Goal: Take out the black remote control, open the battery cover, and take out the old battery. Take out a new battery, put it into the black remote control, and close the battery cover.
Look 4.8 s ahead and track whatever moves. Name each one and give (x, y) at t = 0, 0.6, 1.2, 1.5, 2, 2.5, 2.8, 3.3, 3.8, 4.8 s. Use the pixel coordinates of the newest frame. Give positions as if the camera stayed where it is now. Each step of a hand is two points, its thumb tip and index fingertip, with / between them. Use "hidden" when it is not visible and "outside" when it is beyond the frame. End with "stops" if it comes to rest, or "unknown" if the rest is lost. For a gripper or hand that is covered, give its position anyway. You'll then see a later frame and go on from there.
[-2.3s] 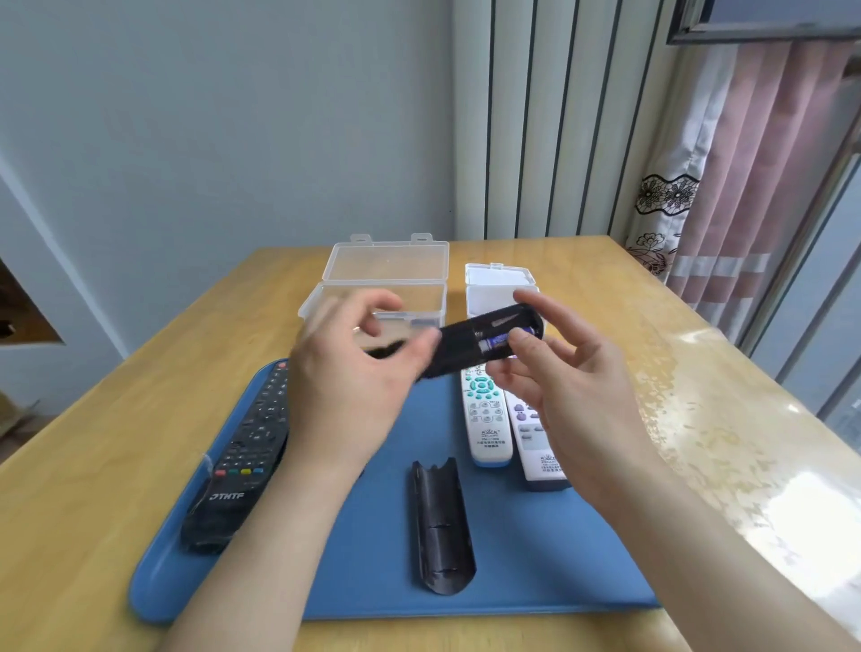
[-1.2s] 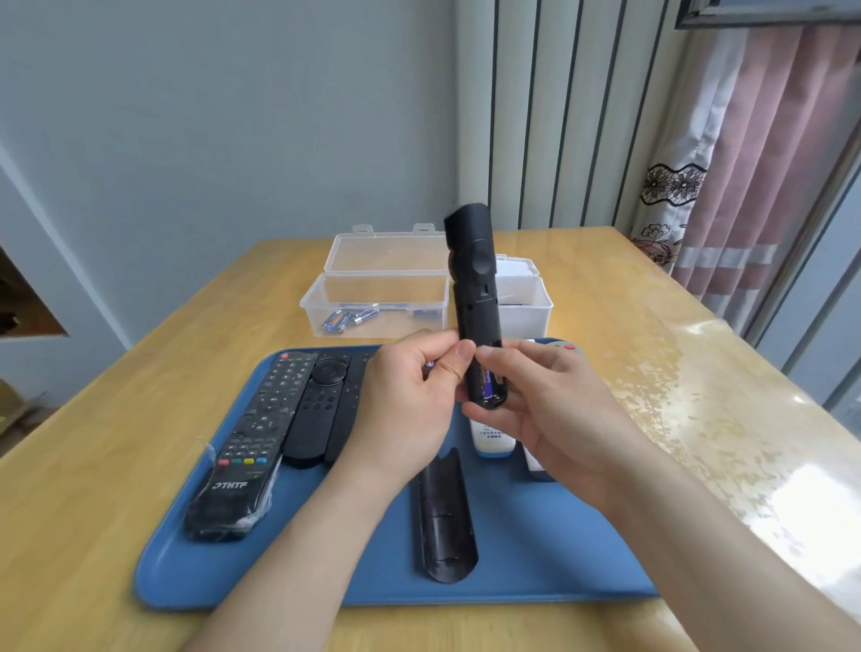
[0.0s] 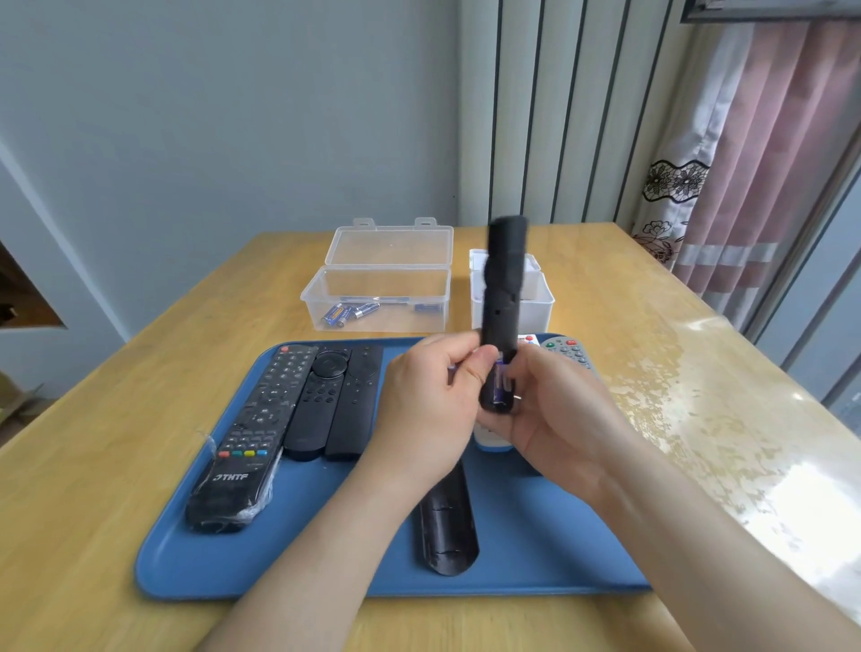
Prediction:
slim black remote control: (502, 312) (521, 295) (524, 295) (544, 301) (530, 290) (578, 231) (565, 249) (515, 284) (495, 291) (504, 257)
purple AAA battery: (500, 378) (497, 336) (497, 358) (503, 353) (513, 344) (571, 282) (569, 290) (547, 214) (441, 261) (459, 305)
left hand: (490, 346)/(485, 375) (493, 351)/(492, 379) (494, 369)/(510, 385) (496, 371)/(510, 385) (477, 344)/(487, 360) (487, 277)/(501, 278) (491, 257)/(516, 243) (499, 235)/(529, 213) (453, 254)/(434, 239) (463, 285)/(468, 275)
right hand: (495, 385)/(465, 356) (490, 341)/(484, 335) (495, 347)/(488, 346) (498, 369)/(482, 342) (513, 323)/(496, 323) (569, 262)/(556, 262) (563, 269)/(554, 264) (528, 221)/(525, 218) (495, 319)/(479, 281) (511, 228)/(484, 250)

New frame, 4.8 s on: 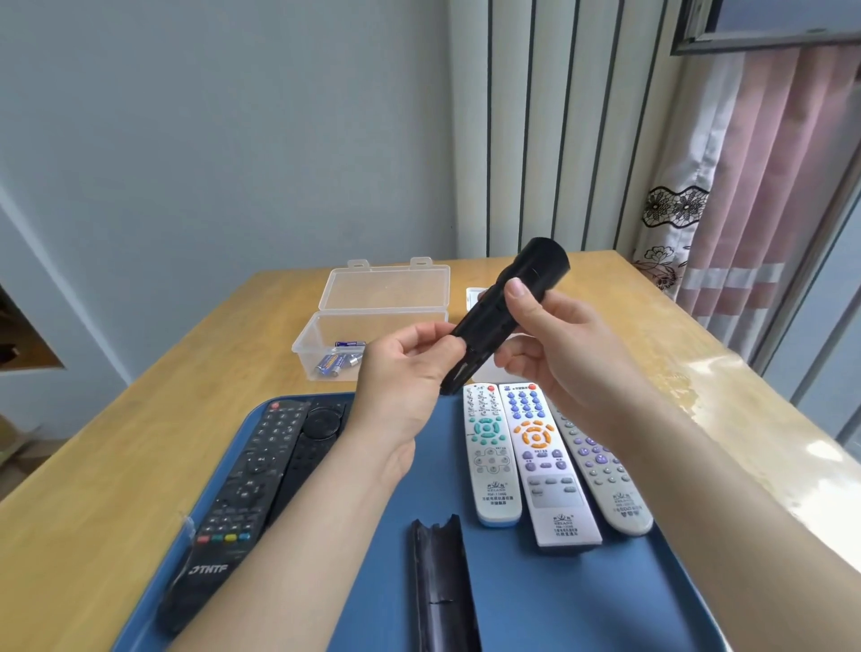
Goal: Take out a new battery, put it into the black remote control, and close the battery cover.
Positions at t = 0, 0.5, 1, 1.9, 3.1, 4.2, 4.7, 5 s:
slim black remote control: (500, 313) (501, 323) (489, 300) (493, 295) (461, 309) (498, 392) (518, 396) (503, 419)
purple AAA battery: (454, 366) (463, 385) (471, 349) (476, 352) (483, 337) (446, 356) (470, 351) (473, 362)
left hand: (458, 342)/(463, 330) (473, 352)/(480, 350) (465, 368)/(487, 362) (466, 371)/(490, 360) (467, 327)/(457, 300) (424, 335)/(440, 322) (469, 354)/(480, 326) (476, 410)/(471, 396)
right hand: (507, 285)/(478, 306) (507, 283)/(488, 309) (481, 340)/(464, 330) (472, 346)/(476, 333) (489, 339)/(470, 317) (475, 379)/(462, 369) (490, 393)/(464, 375) (488, 440)/(469, 403)

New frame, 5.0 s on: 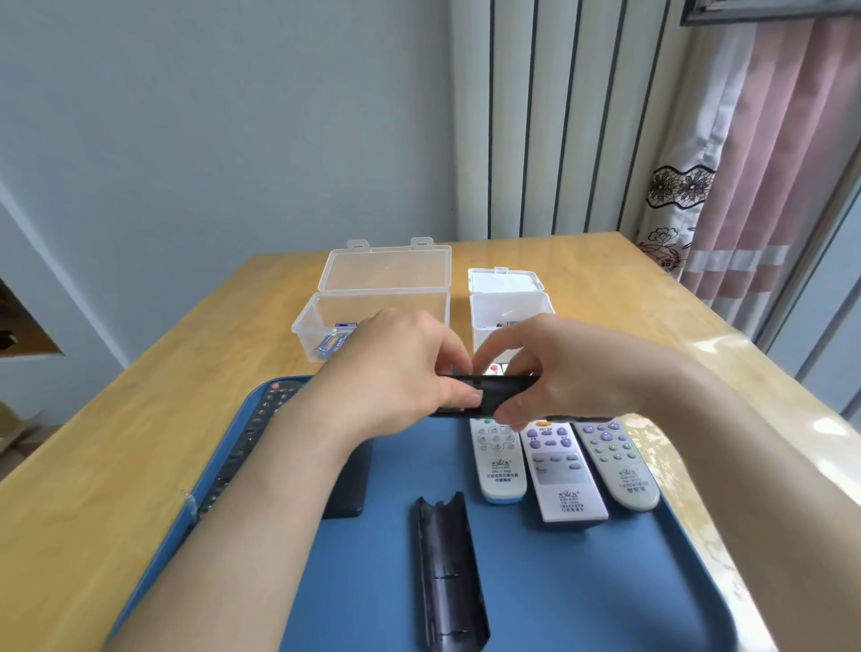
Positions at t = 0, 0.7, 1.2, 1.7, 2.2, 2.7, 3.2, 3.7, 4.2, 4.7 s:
slim black remote control: (509, 397) (520, 316) (481, 337) (503, 339) (497, 331) (459, 383) (509, 466) (511, 470) (500, 456) (502, 457)
purple AAA battery: (478, 338) (486, 367) (470, 393) (481, 403) (485, 395) (500, 330) (466, 386) (457, 394) (457, 374) (461, 369)
left hand: (480, 387)/(475, 374) (495, 352)/(510, 360) (473, 407)/(498, 377) (476, 416)/(518, 381) (468, 387)/(465, 355) (479, 373)/(483, 339) (469, 403)/(469, 357) (477, 412)/(456, 385) (450, 379)/(428, 354) (451, 357)/(436, 358)
right hand: (492, 417)/(473, 380) (498, 276)/(521, 240) (466, 386)/(442, 373) (477, 394)/(464, 369) (482, 375)/(454, 356) (487, 352)/(471, 363) (482, 367)/(453, 408) (505, 428)/(438, 411) (467, 393)/(441, 385) (465, 388)/(436, 365)

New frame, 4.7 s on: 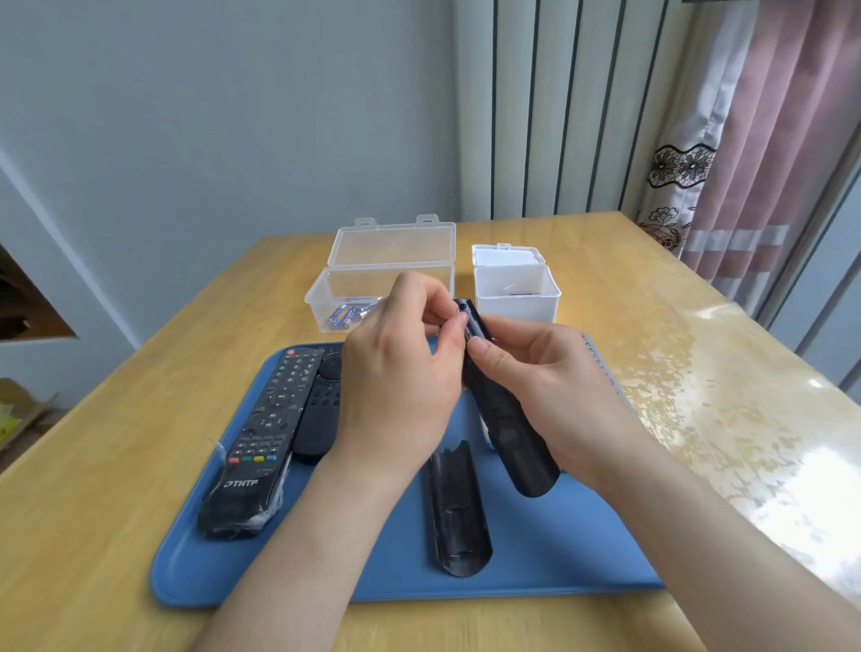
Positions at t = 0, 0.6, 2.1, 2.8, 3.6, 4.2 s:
slim black remote control: (504, 399) (495, 409) (502, 322) (467, 286) (478, 305) (468, 300)
purple AAA battery: (467, 321) (462, 329) (437, 344) (466, 340) (481, 349) (468, 356)
left hand: (458, 309)/(445, 310) (431, 312)/(444, 301) (456, 339)/(457, 330) (478, 359)/(477, 329) (469, 332)/(495, 333) (465, 349)/(486, 343)
right hand: (471, 339)/(444, 320) (467, 350)/(435, 330) (533, 307)/(515, 292) (455, 357)/(436, 350) (474, 353)/(446, 352) (463, 368)/(440, 355)

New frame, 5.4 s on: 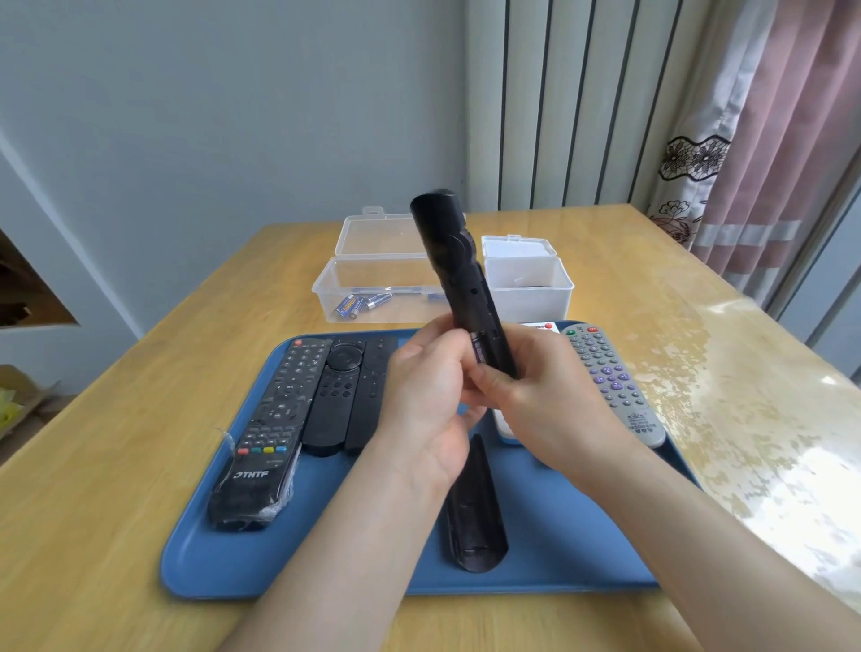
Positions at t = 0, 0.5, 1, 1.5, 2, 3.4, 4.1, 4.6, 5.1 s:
slim black remote control: (468, 288) (467, 275) (488, 272) (478, 271) (483, 268) (487, 250) (481, 258) (470, 255) (466, 274)
purple AAA battery: (478, 350) (477, 320) (494, 328) (490, 337) (494, 334) (514, 320) (508, 322) (513, 327) (542, 291)
left hand: (476, 364)/(498, 328) (471, 309)/(490, 321) (494, 324)/(522, 320) (483, 327)/(496, 332) (488, 330)/(494, 329) (504, 309)/(509, 292) (497, 317)/(505, 300) (488, 313)/(505, 302) (453, 287)/(481, 296)
right hand: (471, 364)/(454, 364) (477, 329)/(460, 339) (487, 342)/(474, 334) (484, 350)/(475, 337) (491, 350)/(480, 333) (499, 326)/(503, 318) (493, 332)/(510, 327) (495, 334)/(508, 327) (541, 286)/(517, 286)

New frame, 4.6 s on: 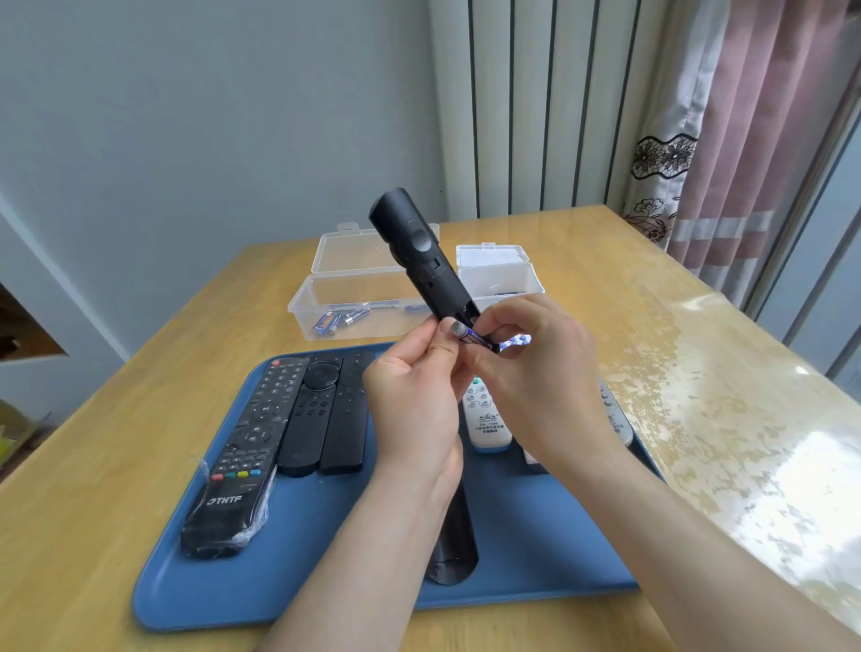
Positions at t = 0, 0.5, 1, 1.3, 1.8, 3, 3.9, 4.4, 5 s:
slim black remote control: (430, 269) (428, 287) (426, 299) (472, 342) (470, 359) (448, 312) (488, 337) (492, 395) (469, 399)
purple AAA battery: (476, 337) (502, 300) (496, 271) hidden hidden hidden hidden hidden hidden
blue and silver AAA battery: hidden hidden hidden hidden hidden hidden (421, 286) (429, 335) (457, 343)
left hand: (453, 325)/(468, 313) (416, 301)/(444, 308) (411, 327)/(411, 288) (425, 341)/(449, 323) (407, 297)/(406, 289) (361, 313)/(360, 313) (393, 291)/(397, 253) (408, 318)/(435, 328) (465, 356)/(468, 323)
right hand: (461, 345)/(470, 338) (500, 296)/(478, 297) (511, 249)/(498, 234) (470, 281)/(465, 257) (425, 331)/(416, 333) (413, 305)/(420, 288) (433, 301)/(439, 298) (428, 344)/(441, 352) (442, 387)/(425, 351)

